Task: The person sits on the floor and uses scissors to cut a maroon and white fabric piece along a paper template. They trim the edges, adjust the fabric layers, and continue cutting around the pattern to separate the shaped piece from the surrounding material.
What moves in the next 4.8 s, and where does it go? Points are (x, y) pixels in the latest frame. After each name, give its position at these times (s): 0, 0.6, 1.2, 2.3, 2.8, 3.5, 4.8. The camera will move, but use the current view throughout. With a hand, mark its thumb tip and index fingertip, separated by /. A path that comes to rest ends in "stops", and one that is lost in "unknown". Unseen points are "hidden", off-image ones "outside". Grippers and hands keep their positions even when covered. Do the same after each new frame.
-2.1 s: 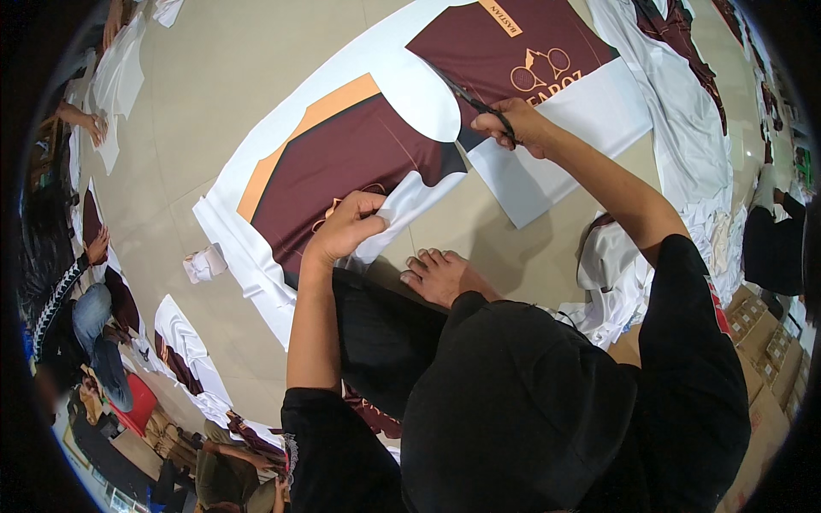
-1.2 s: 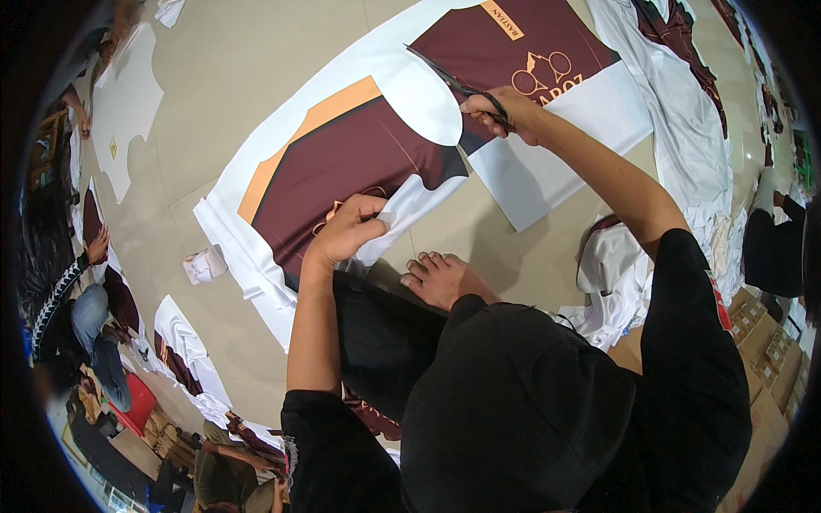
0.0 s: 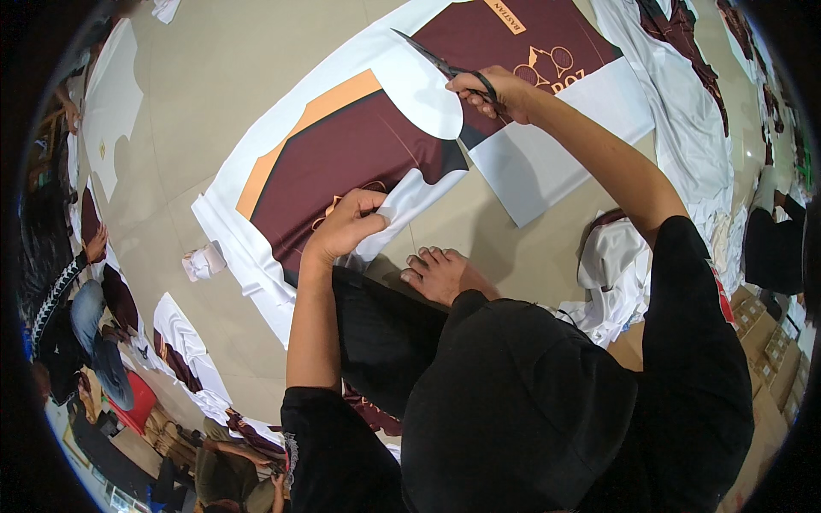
black-handled scissors: (450, 71) (432, 59) (491, 121) (552, 268) (532, 204) (514, 217) (504, 193)
maroon jersey panel with BASTIAN label: (544, 81) (544, 81) (544, 81) (387, 75) (367, 99) (363, 108) (363, 108)
maroon jersey panel with orange stripe: (331, 176) (329, 175) (267, 197) (267, 235) stops
left hand: (383, 224)/(391, 222) (385, 223)/(396, 218) (289, 198)/(279, 186) (326, 85)/(299, 60) (378, 202)/(354, 130) (457, 156)/(454, 146) (457, 157)/(455, 148)
right hand: (449, 87)/(468, 96) (424, 72)/(446, 82) (484, 158)/(506, 165) (549, 289)/(565, 286) (526, 219)/(531, 238) (508, 235)/(509, 249) (497, 212)/(502, 227)

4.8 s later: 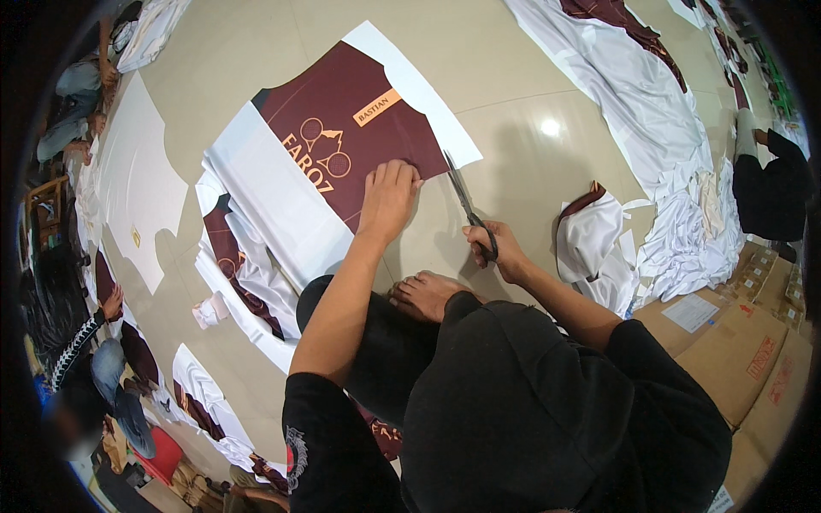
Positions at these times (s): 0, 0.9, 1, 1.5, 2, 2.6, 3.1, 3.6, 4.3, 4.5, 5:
black-handled scissors: (468, 209) (467, 207) (468, 206) (467, 208) (468, 208) (468, 211) (464, 198) (468, 204) (462, 192) stops
left hand: (418, 185)/(414, 177) (418, 185)/(413, 178) (418, 185)/(413, 178) (417, 187)/(414, 178) (417, 187)/(413, 178) (441, 181)/(431, 169) (438, 179)/(432, 170) stops
right hand: (464, 228)/(474, 241) (462, 223)/(472, 233) (461, 223)/(472, 233) (461, 226)/(471, 235) (461, 228)/(473, 237) (462, 230)/(475, 238) (457, 216)/(467, 224) (461, 223)/(472, 232) (454, 211)/(465, 218) stops

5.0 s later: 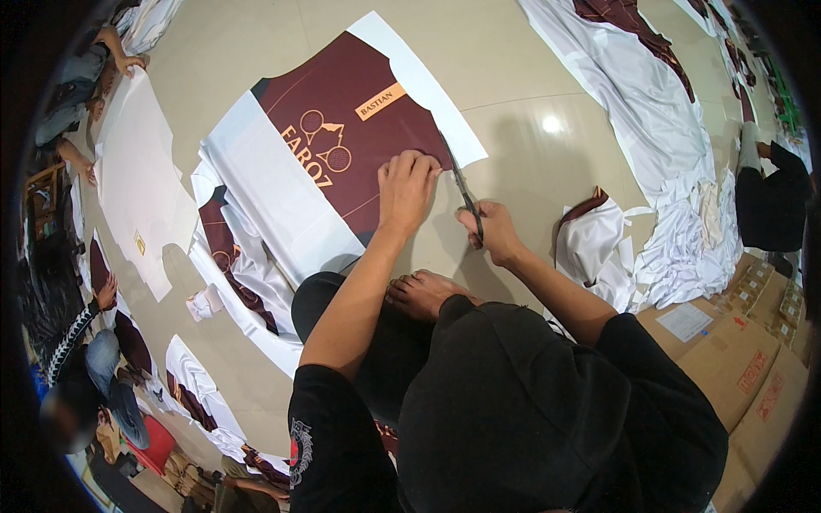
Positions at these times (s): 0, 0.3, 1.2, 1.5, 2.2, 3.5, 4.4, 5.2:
black-handled scissors: (464, 194) (462, 183) (460, 175) (458, 173) (459, 176) (484, 133) (481, 118) (482, 121)
right hand: (457, 213)/(468, 221) (455, 202)/(466, 211) (454, 193)/(464, 204) (450, 189)/(461, 199) (452, 193)/(464, 202) (493, 151)/(505, 159) (497, 132)/(511, 136) (496, 136)/(510, 139)

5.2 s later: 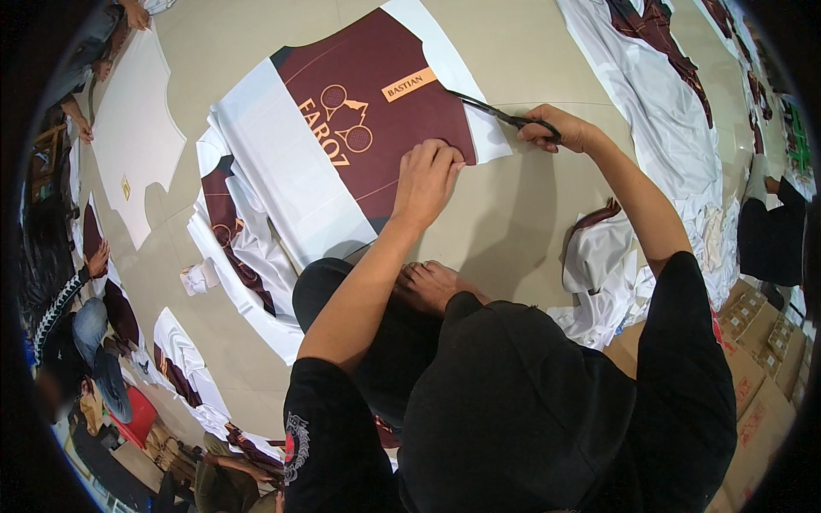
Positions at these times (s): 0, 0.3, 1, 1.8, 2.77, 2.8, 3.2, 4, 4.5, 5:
black-handled scissors: (508, 118) (504, 123) (500, 128) (492, 127) (484, 126) (484, 126) (484, 129) (474, 119) stops
right hand: (521, 135)/(534, 140) (516, 141)/(528, 147) (510, 151)/(521, 157) (498, 148)/(511, 157) (486, 148)/(497, 155) (485, 148)/(496, 155) (484, 151)/(496, 156) (474, 139)/(487, 148) (468, 144)/(483, 152) (467, 141)/(479, 152)

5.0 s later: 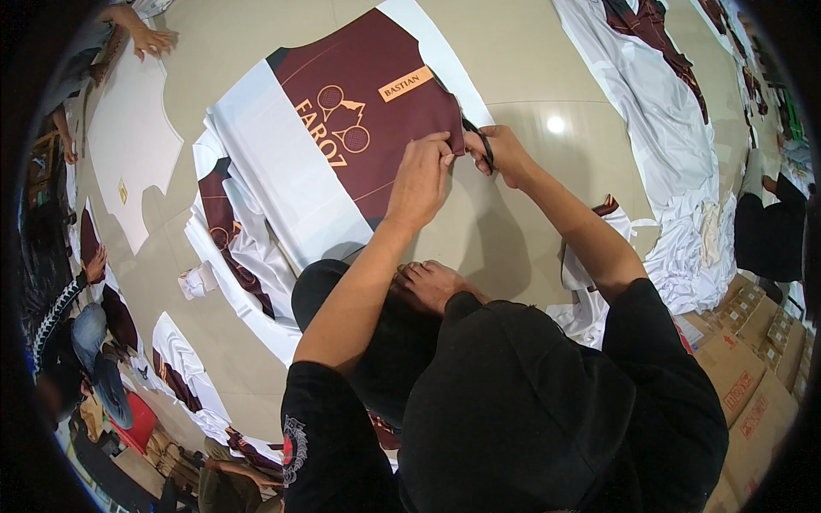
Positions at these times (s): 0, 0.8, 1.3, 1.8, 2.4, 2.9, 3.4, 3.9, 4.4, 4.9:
black-handled scissors: (467, 123) (466, 121) (465, 121) (463, 119) (459, 123) (456, 122) (453, 124) (445, 130) (440, 133) hidden
left hand: (450, 157)/(446, 151) (448, 156)/(443, 151) (446, 155)/(442, 150) (444, 153)/(438, 149) (438, 150)/(432, 145) (431, 148)/(426, 144) (429, 146)/(423, 142) (418, 139)/(413, 136) (414, 139)/(411, 137) (410, 137)/(408, 135)
right hand: (464, 140)/(476, 152) (455, 129)/(469, 142) (451, 129)/(465, 144) (446, 119)/(456, 136) (441, 123)/(446, 139) (438, 116)/(440, 131) (431, 116)/(435, 128) (433, 120)/(431, 130) (424, 107)/(426, 121) (419, 110)/(414, 115)

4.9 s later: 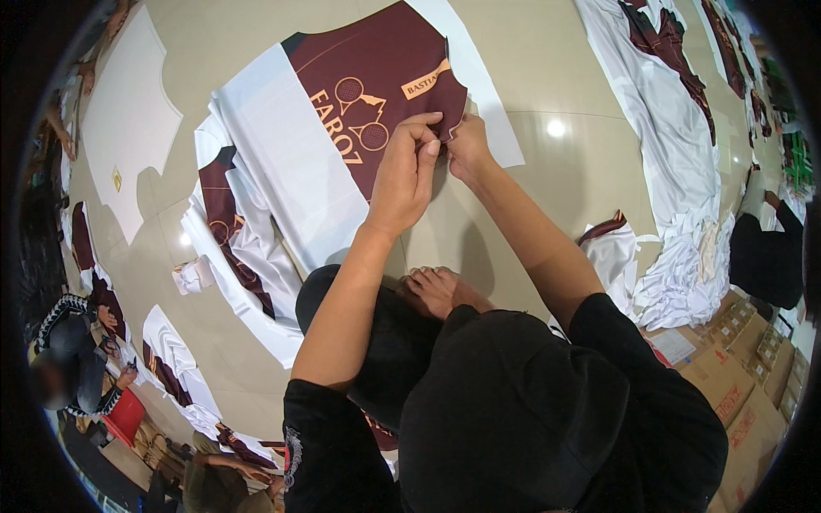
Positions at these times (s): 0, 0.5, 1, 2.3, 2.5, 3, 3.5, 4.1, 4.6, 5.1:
black-handled scissors: hidden hidden hidden (525, 128) (522, 140) (542, 179) (515, 147) (508, 126) stops
maroon jersey panel with BASTIAN label: (351, 124) (350, 125) (350, 125) (360, 132) (363, 139) (364, 145) stops
left hand: (435, 140)/(431, 137) (426, 135)/(422, 131) (427, 135)/(422, 132) (432, 158)/(403, 113) (442, 194)/(419, 128) (480, 201)/(468, 150) (472, 173)/(466, 163) stops
right hand: (438, 111)/(431, 115) (433, 115)/(422, 111) (431, 106)/(415, 103) (525, 151)/(533, 162) (526, 167)/(534, 177) (536, 202)/(542, 215) (515, 169)/(523, 182) (504, 144)/(516, 157) stops

